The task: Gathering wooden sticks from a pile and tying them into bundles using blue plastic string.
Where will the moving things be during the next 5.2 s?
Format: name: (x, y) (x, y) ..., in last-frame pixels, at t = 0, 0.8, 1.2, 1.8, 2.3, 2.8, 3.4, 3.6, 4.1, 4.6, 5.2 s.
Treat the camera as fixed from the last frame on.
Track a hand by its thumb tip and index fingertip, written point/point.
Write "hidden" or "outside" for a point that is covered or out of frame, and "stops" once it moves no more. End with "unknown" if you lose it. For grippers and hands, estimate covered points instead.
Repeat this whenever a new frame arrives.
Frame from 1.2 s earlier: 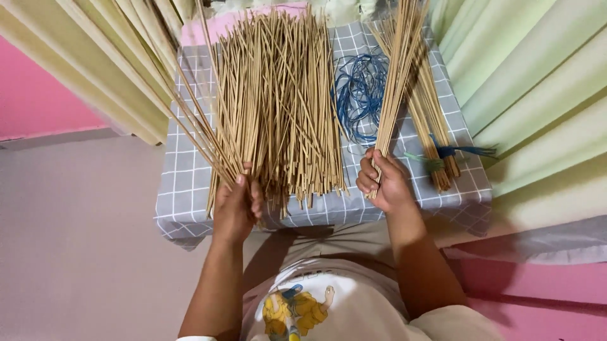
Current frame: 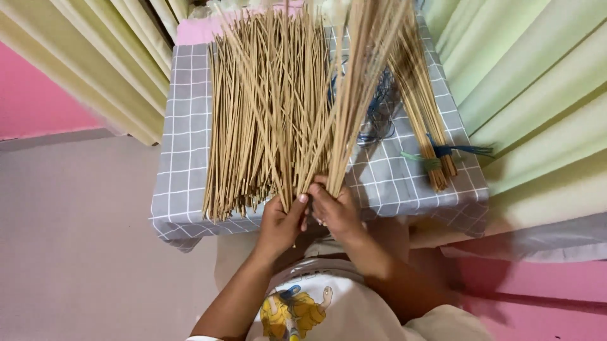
small bunch of wooden sticks: (283, 128) (280, 130) (291, 126) (288, 130) (296, 129) (280, 127) (287, 129) (285, 127) (305, 128) (290, 127) (301, 122)
thick bunch of wooden sticks: (355, 95) (390, 99) (370, 102) (376, 105) (401, 103) (388, 101) (388, 107) (394, 106) (371, 108) (404, 110) (400, 111)
left hand: (299, 198)/(304, 203) (294, 191)/(302, 207) (303, 197)/(305, 209) (304, 196)/(306, 206) (306, 198)/(310, 211) (295, 193)/(307, 203) (296, 196)/(308, 200) (291, 195)/(303, 191) (300, 198)/(307, 204) (295, 197)/(301, 203) (308, 203)/(311, 205)
right hand: (316, 184)/(311, 186) (335, 178)/(325, 194) (313, 188)/(313, 187) (319, 185)/(315, 177) (335, 176)/(328, 195) (327, 175)/(320, 176) (320, 183)/(313, 184) (329, 179)/(320, 181) (315, 189)/(311, 188) (335, 181)/(322, 189) (322, 185)/(315, 184)

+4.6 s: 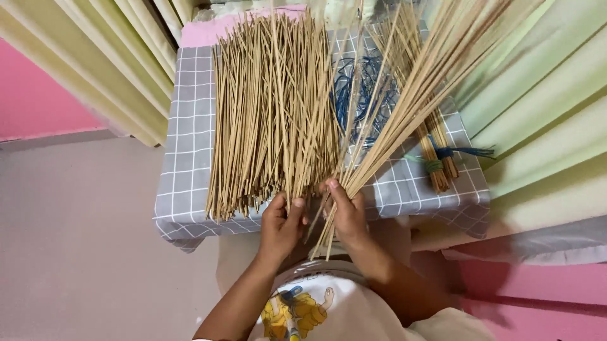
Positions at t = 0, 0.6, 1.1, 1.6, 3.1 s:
small bunch of wooden sticks: (292, 128) (303, 123) (305, 121) (321, 117) hidden
thick bunch of wooden sticks: (406, 114) (402, 114) (400, 112) (402, 108) (456, 102)
left hand: (296, 198)/(302, 204) (309, 204)/(312, 207) (312, 204)/(313, 209) (314, 206)/(316, 212) (350, 256)/(349, 240)
right hand: (336, 183)/(323, 190) (323, 187)/(316, 186) (325, 183)/(320, 192) (327, 182)/(322, 193) (382, 155)/(367, 165)

